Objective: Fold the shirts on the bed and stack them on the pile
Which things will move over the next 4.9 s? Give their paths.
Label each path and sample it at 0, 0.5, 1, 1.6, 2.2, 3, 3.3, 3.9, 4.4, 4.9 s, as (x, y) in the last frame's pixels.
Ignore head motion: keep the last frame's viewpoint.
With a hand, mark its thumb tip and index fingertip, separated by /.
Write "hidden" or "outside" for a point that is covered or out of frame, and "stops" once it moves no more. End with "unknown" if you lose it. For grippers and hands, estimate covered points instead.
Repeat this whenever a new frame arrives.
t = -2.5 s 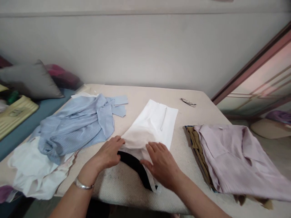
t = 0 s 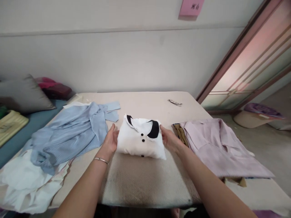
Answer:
white shirt with black collar: (141, 139) (142, 137) (142, 138) (142, 137) (144, 137) (143, 137) (142, 139) (140, 144) stops
left hand: (119, 123)/(127, 128) (129, 129)/(128, 128) (128, 130)/(129, 122) (129, 121)/(129, 120) (127, 126)/(124, 124) (123, 140)/(120, 140) (124, 143)/(121, 142) (116, 147)/(114, 145) (130, 158)/(125, 159) (126, 133)/(123, 127)
right hand: (158, 126)/(155, 130) (155, 129)/(155, 128) (157, 131)/(158, 128) (157, 130)/(157, 127) (161, 127)/(164, 124) (157, 140)/(160, 136) (156, 141)/(159, 135) (158, 142)/(159, 142) (137, 159)/(135, 146) (151, 132)/(153, 124)

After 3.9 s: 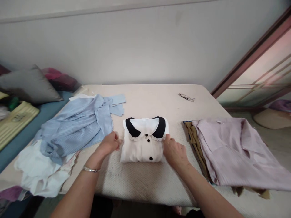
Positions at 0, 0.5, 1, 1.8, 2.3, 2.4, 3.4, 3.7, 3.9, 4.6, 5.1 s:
white shirt with black collar: (145, 140) (148, 141) (147, 142) (147, 142) (147, 142) (147, 142) (143, 140) (147, 144) (175, 150) (236, 149) (242, 153)
left hand: (120, 142)/(118, 140) (134, 155)/(130, 156) (131, 129)/(128, 122) (122, 125)/(120, 122) (118, 125)/(116, 127) (120, 129)/(118, 132) (133, 135)/(132, 136) (139, 138)/(136, 129) (169, 143)/(159, 126) (227, 145)/(219, 132) (244, 142)/(225, 123)
right hand: (166, 141)/(166, 140) (142, 156)/(140, 142) (158, 129)/(161, 120) (159, 129)/(163, 120) (166, 126)/(171, 120) (168, 127)/(173, 125) (164, 133)/(164, 131) (171, 133)/(171, 129) (205, 133)/(204, 129) (273, 144)/(272, 141) (257, 128)/(269, 121)

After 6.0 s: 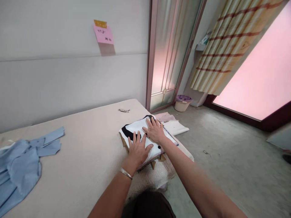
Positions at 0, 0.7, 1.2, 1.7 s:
light blue striped shirt: (19, 170) (19, 170) (19, 170) (7, 188)
left hand: (151, 144)/(145, 133) (123, 159)/(123, 145) (36, 181)/(36, 180) outside
right hand: (143, 128)/(147, 119) (144, 130)/(148, 121) (74, 193)/(81, 190) (80, 189)/(86, 189)

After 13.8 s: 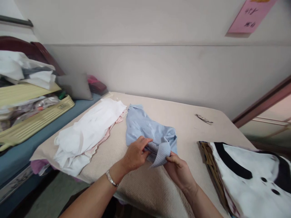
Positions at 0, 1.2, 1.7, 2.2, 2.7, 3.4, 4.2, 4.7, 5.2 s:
light blue striped shirt: (149, 133) (151, 133) (151, 132) (151, 133) (148, 132) (142, 133) (142, 136) (143, 136) (140, 142)
left hand: (148, 152)/(153, 143) (148, 151)/(154, 145) (151, 151)/(152, 154) (143, 146)/(141, 152) (140, 148)/(141, 149) unknown
right hand: (166, 156)/(159, 147) (168, 154)/(160, 147) (166, 156)/(160, 148) (156, 164)/(154, 164) (162, 149)/(161, 143) (149, 172)/(148, 174) (164, 158)/(159, 154) (165, 152)/(161, 152) (178, 162)/(176, 163)

